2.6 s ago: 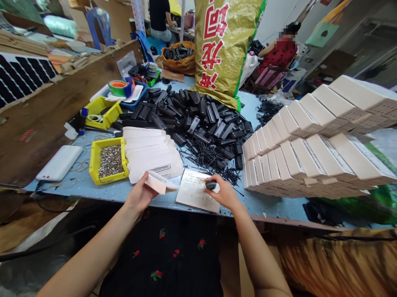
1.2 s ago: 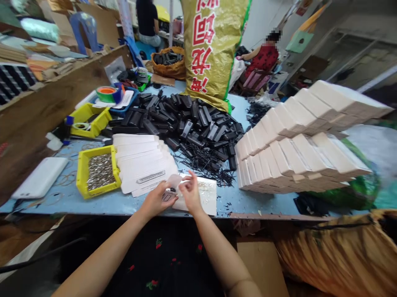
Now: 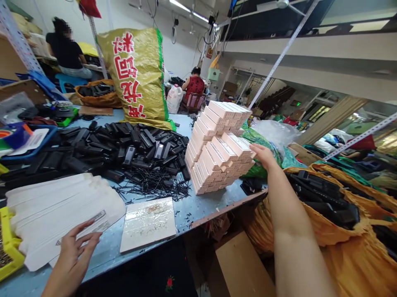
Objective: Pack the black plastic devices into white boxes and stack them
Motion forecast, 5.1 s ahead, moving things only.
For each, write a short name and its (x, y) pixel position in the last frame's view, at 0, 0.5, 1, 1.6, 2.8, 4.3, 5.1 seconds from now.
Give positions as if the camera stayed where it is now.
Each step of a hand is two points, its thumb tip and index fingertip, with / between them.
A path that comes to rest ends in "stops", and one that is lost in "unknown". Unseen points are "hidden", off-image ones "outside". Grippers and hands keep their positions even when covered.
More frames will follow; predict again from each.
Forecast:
left hand: (98, 233)/(90, 221) (215, 180)/(209, 159) (227, 160)/(216, 149) (2, 248)/outside outside/(4, 269) (130, 222)/(130, 223) (133, 226)/(126, 226)
right hand: (249, 146)/(250, 145) (251, 143)/(249, 146) (270, 152)/(267, 149) (153, 218)/(152, 215) (150, 157)/(142, 152) (150, 198)/(152, 196) (157, 196)/(156, 198)

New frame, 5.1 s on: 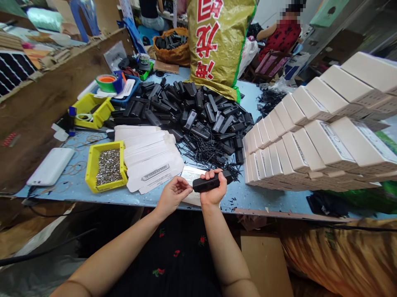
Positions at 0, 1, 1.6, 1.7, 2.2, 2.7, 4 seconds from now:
white cardboard box: (154, 172) (159, 172) (172, 195) (181, 196) (173, 206) (161, 184) (167, 179)
black plastic device: (212, 181) (211, 184) (211, 185) (211, 185) (211, 185) (208, 192) (166, 181)
left hand: (193, 190)/(186, 186) (157, 184)/(160, 181) (171, 211)/(175, 178) (176, 209)/(185, 191) (188, 210)/(182, 171) (154, 176)/(158, 172) (174, 188)/(165, 171)
right hand: (221, 173)/(217, 174) (212, 176)/(217, 168) (182, 200)/(184, 202) (197, 189)/(191, 181) (185, 198)/(178, 184) (207, 188)/(211, 176) (198, 162)/(195, 163)

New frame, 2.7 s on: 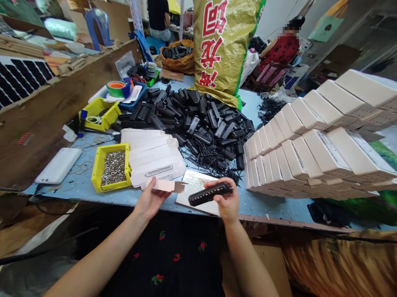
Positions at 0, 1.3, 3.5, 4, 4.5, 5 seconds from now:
black plastic device: (210, 194) (169, 183) hidden hidden hidden hidden
black plastic device: hidden hidden hidden (204, 141) (208, 175) (208, 180)
left hand: (157, 178)/(162, 175) (176, 190)/(168, 173) (121, 168)/(119, 173) (115, 166)/(117, 170) (190, 185)/(186, 182) (192, 188)/(183, 187)
right hand: (209, 190)/(213, 179) (200, 166)/(197, 167) (281, 148)/(276, 147) (205, 148)/(206, 142) (213, 168)/(214, 167) (219, 172)/(217, 174)

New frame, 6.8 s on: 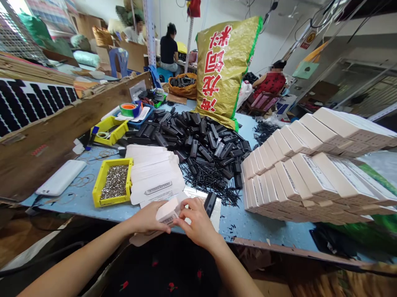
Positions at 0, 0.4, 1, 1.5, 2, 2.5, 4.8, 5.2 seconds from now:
white cardboard box: (166, 214) (177, 223) (179, 222) (174, 222) (170, 203) (169, 205) hidden hidden
black plastic device: (210, 204) (210, 204) (210, 204) (210, 204) (213, 206) (169, 207) hidden hidden
left hand: (173, 235)/(178, 207) (184, 240)/(186, 202) (186, 231)/(187, 192) (187, 229)/(191, 195) (163, 194)/(166, 191) (174, 216)/(167, 196) (121, 179)/(120, 183) (154, 197)/(152, 195)
right hand: (175, 219)/(180, 221) (189, 216)/(180, 203) (190, 211)/(186, 200) (190, 216)/(185, 203) (212, 209)/(218, 197) (195, 187)/(188, 184) unknown

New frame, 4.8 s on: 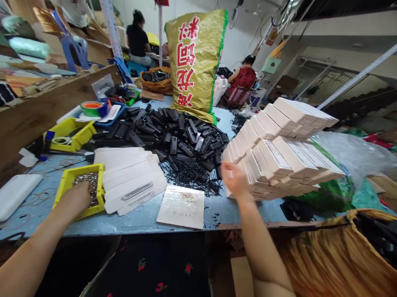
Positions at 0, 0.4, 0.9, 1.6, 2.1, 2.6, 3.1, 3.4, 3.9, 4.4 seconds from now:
white cardboard box: (136, 191) (136, 191) (136, 191) (136, 191) (136, 191) (136, 191) (136, 193) (138, 196) (147, 217) (154, 226)
black plastic device: hidden (211, 171) (188, 192) (193, 194) (194, 194) (196, 201) (195, 191) (191, 194) stops
left hand: (90, 189)/(89, 193) (129, 201)/(129, 200) (171, 202)/(165, 199) (172, 204)/(163, 205) (174, 205)/(165, 205) (159, 206)/(156, 196) (137, 202)/(135, 196) (137, 208)/(134, 199) (156, 232)/(160, 205) (166, 235)/(167, 209)

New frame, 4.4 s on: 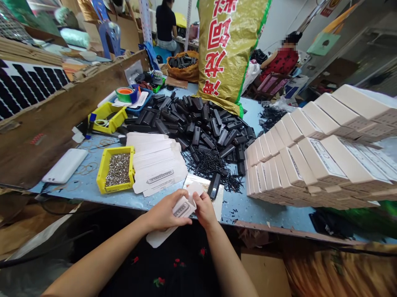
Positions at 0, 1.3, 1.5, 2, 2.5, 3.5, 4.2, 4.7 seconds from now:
white cardboard box: (180, 210) (181, 190) (169, 194) (177, 190) (178, 192) (176, 191) outside outside
black plastic device: (214, 186) (201, 192) (168, 197) (176, 191) hidden hidden hidden hidden
left hand: (188, 220)/(190, 197) (175, 194)/(172, 184) (175, 203)/(169, 184) (180, 197)/(177, 177) (184, 199)/(181, 182) (181, 196)/(176, 173) (159, 182)/(158, 172) (145, 171)/(145, 163)
right hand: (192, 193)/(185, 186) (186, 201)/(194, 181) (185, 170)/(180, 165) (198, 167)/(198, 162) (183, 185)/(179, 178) (179, 196)/(174, 187) outside (199, 165)/(198, 162)

